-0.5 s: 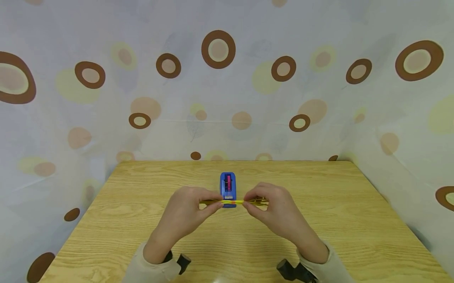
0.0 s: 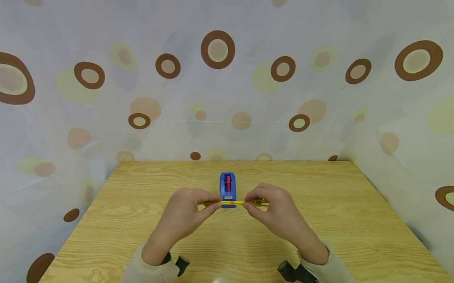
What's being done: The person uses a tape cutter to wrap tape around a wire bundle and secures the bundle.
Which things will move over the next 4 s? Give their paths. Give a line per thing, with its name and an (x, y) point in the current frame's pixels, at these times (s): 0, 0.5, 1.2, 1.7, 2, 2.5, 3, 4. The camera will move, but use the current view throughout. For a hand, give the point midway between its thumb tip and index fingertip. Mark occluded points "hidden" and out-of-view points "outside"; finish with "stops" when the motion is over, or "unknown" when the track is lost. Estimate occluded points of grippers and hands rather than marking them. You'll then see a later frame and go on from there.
yellow wire bundle: (233, 203) (232, 206) (233, 214) (231, 221) (230, 226) (228, 234) (228, 241) (228, 250)
left hand: (227, 202) (227, 206) (227, 213) (225, 219) (224, 223) (222, 231) (222, 236) (221, 248)
right hand: (248, 202) (248, 205) (248, 213) (246, 220) (245, 225) (243, 232) (244, 237) (245, 246)

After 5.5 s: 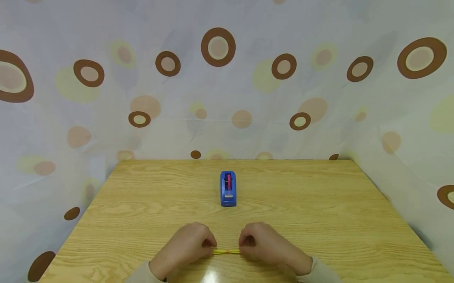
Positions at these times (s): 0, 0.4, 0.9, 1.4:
left hand: (220, 245) (222, 240) (226, 227) (228, 211)
right hand: (245, 245) (243, 239) (244, 224) (247, 205)

